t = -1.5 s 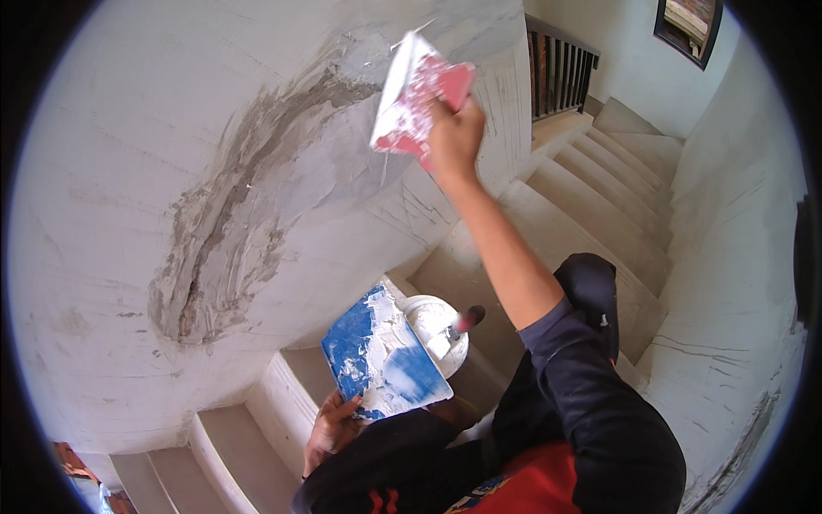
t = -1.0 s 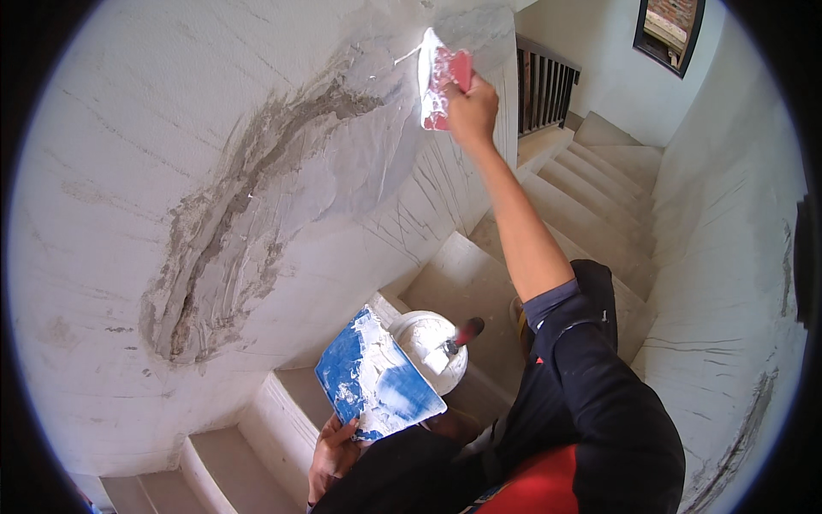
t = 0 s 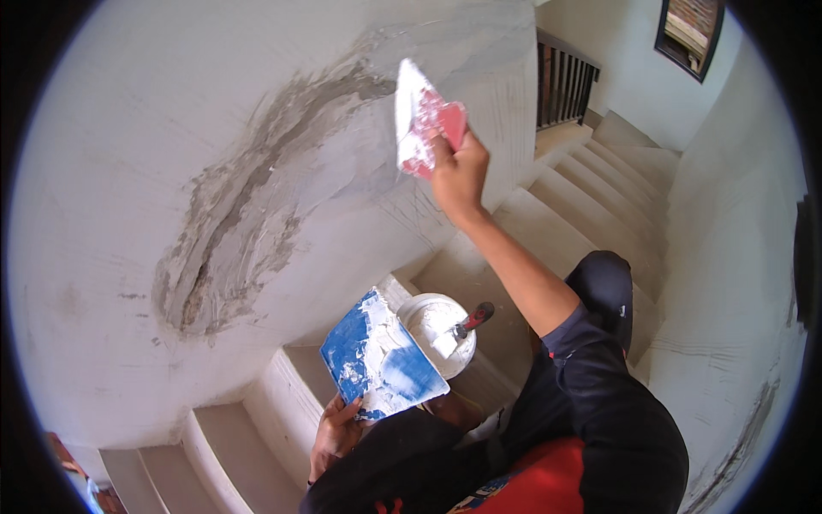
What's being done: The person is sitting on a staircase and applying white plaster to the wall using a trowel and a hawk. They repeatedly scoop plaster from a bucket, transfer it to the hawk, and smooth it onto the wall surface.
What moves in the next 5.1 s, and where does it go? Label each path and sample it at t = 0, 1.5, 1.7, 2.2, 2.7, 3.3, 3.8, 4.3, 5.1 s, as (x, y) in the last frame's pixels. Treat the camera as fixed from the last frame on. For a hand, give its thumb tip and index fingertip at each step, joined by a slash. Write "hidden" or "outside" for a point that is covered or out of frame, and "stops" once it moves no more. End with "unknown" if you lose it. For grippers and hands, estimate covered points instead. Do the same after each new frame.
red plastic plaster scraper: (425, 121) (365, 100) (346, 125) (369, 53) (404, 92) (371, 101) (432, 73) (359, 77) (454, 44)
right hand: (433, 134)/(437, 121) (368, 122)/(373, 107) (359, 145)/(365, 129) (361, 88)/(371, 62) (413, 117)/(419, 106) (384, 125)/(385, 106) (434, 72)/(445, 60) (349, 121)/(372, 75) (459, 52)/(462, 32)

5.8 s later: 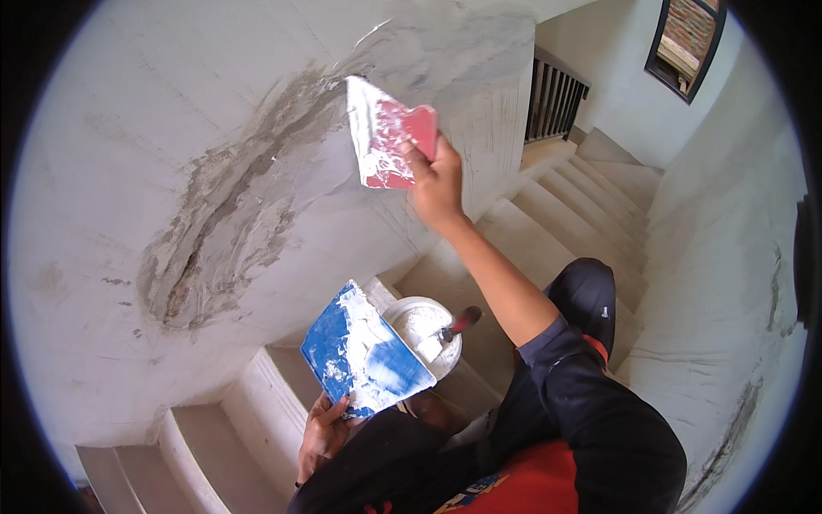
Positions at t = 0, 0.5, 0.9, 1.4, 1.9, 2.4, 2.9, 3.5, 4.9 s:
red plastic plaster scraper: (388, 135) (453, 153) (421, 168) (377, 147) (293, 155) (381, 89) (284, 143) (357, 124) (243, 191)
right hand: (406, 145)/(406, 129) (472, 148)/(469, 140) (435, 165)/(435, 156) (381, 168)/(388, 149) (304, 194)/(305, 151) (379, 118)/(389, 90) (288, 191)/(291, 144) (365, 150)/(369, 127) (252, 227)/(255, 184)

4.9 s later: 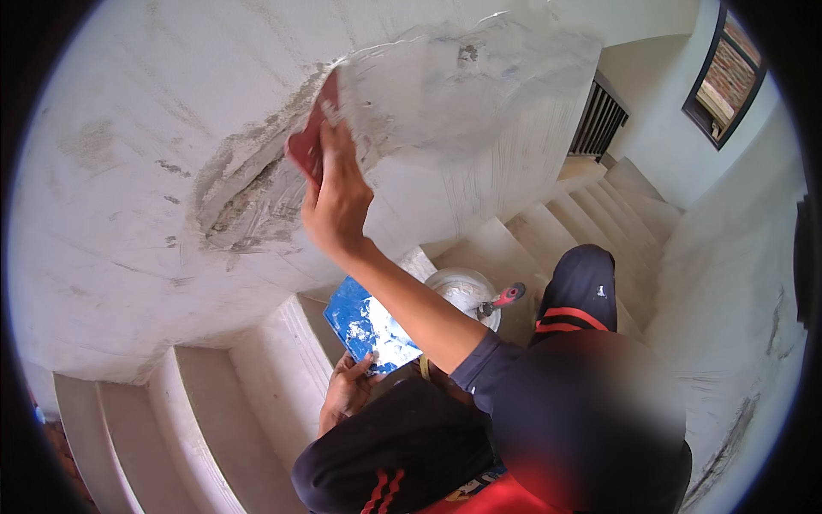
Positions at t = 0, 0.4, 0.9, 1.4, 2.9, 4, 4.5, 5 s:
red plastic plaster scraper: (317, 128) (446, 85) (346, 136) (429, 201) (456, 294) (394, 241) (406, 304) (405, 322)
right hand: (316, 165)/(333, 123) (445, 111)/(452, 101) (355, 175)/(355, 152) (456, 193)/(448, 198) (482, 304)/(471, 291) (428, 227)/(411, 225) (443, 284)/(424, 287) (438, 302)/(415, 301)

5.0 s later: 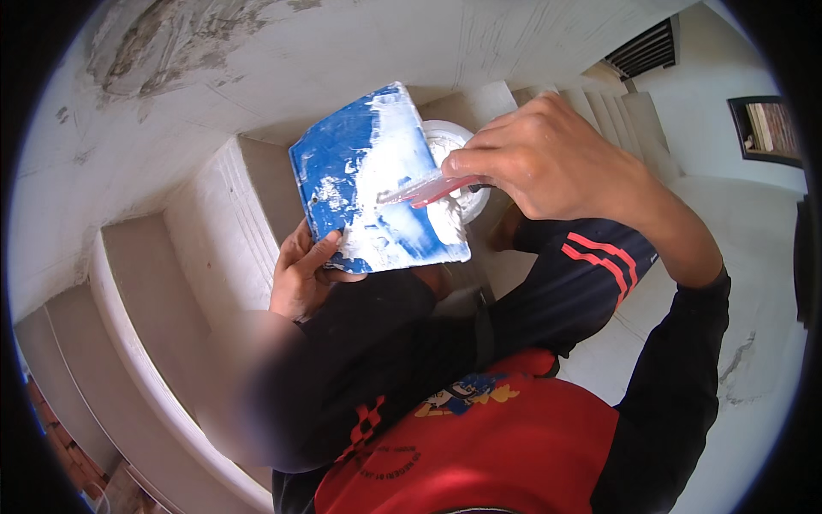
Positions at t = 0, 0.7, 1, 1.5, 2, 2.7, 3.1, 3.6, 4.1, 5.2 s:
red plastic plaster scraper: (429, 189) (464, 180) (493, 204) (495, 204) (540, 56) hidden outside hidden outside outside
blue plastic plaster hawk: (376, 184) (376, 181) (375, 190) (363, 182) (372, 179) (209, 237) (194, 248) (204, 249) (200, 253) (210, 246)
left hand: (339, 232)/(346, 211) (343, 225)/(349, 210) (347, 225)/(354, 212) (345, 226)/(354, 212) (342, 230)/(351, 212) (203, 312)/(200, 283) (190, 319)/(189, 295) (199, 317)/(197, 291) (192, 318)/(191, 299) (189, 306)/(193, 293)
right hand: (489, 170)/(455, 160) (505, 192)/(498, 175) (508, 205)/(506, 186) (516, 162)/(495, 165) (595, 63)/(566, 41) unknown

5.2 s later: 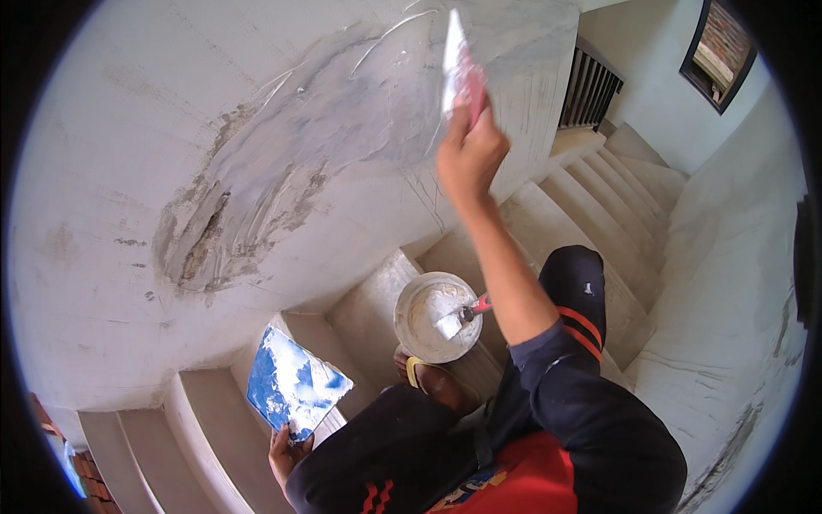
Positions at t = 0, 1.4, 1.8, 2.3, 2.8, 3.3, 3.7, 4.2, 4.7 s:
red plastic plaster scraper: (461, 75) (483, 157) (479, 167) (455, 172) (466, 113) (563, 141) (613, 212) (601, 191) (545, 150)
blue plastic plaster hawk: (294, 384) (295, 383) (292, 384) (288, 385) (372, 330) (470, 289) (454, 274) (438, 309) (446, 318)
left hand: (281, 424)/(283, 416) (279, 425)/(280, 413) (278, 424)/(279, 415) (291, 433)/(287, 418) (336, 380)/(343, 358) (407, 304)/(418, 307) (391, 287)/(405, 292) (389, 321)/(406, 323) (398, 333)/(415, 335)
right hand: (460, 102)/(466, 81) (502, 152)/(494, 150) (498, 165)/(494, 159) (481, 171)/(474, 163) (501, 124)/(493, 116) (599, 157)/(593, 143) (624, 229)/(630, 224) (627, 203)/(627, 197) (576, 146)/(571, 149)

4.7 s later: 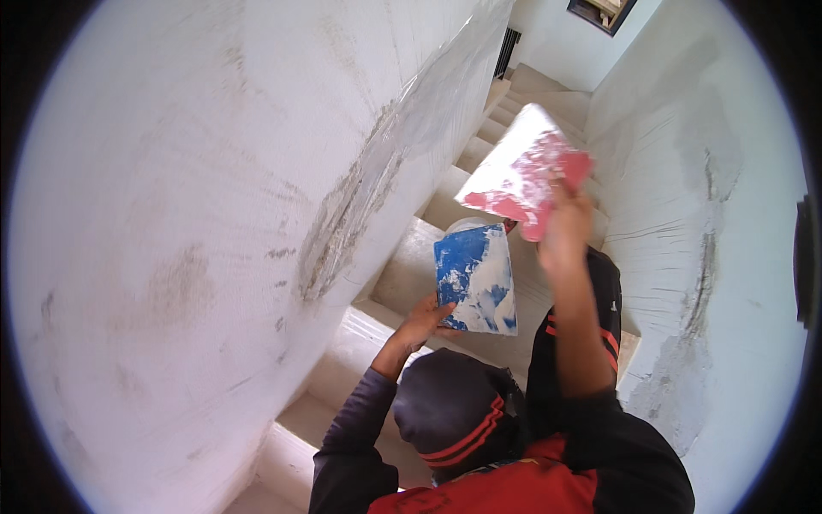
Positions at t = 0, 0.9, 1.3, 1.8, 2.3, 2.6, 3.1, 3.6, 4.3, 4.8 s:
red plastic plaster scraper: (528, 173) (394, 165) (428, 183) (416, 154) (414, 207) (402, 178) (411, 216) (379, 221) (366, 228) (404, 216)
blue plastic plaster hawk: (475, 279) (420, 347) (422, 334) (408, 341) (393, 344) (383, 352) (383, 352) (382, 356) stops
left hand: (452, 303)/(458, 297) (411, 382)/(413, 368) (413, 374)/(415, 361) (407, 380)/(406, 366) (396, 384)/(393, 368) (388, 393)/(386, 377) (388, 392)/(386, 377) (388, 396)/(385, 380) (390, 400)/(387, 385) (391, 403)/(385, 386)
right hand: (550, 172)/(544, 167) (380, 203)/(397, 165) (437, 206)/(439, 188) (423, 174)/(422, 161) (423, 224)/(418, 216) (397, 204)/(402, 182) (418, 238)/(414, 227) (390, 248)/(388, 233) (363, 259)/(367, 231) (407, 238)/(403, 230)

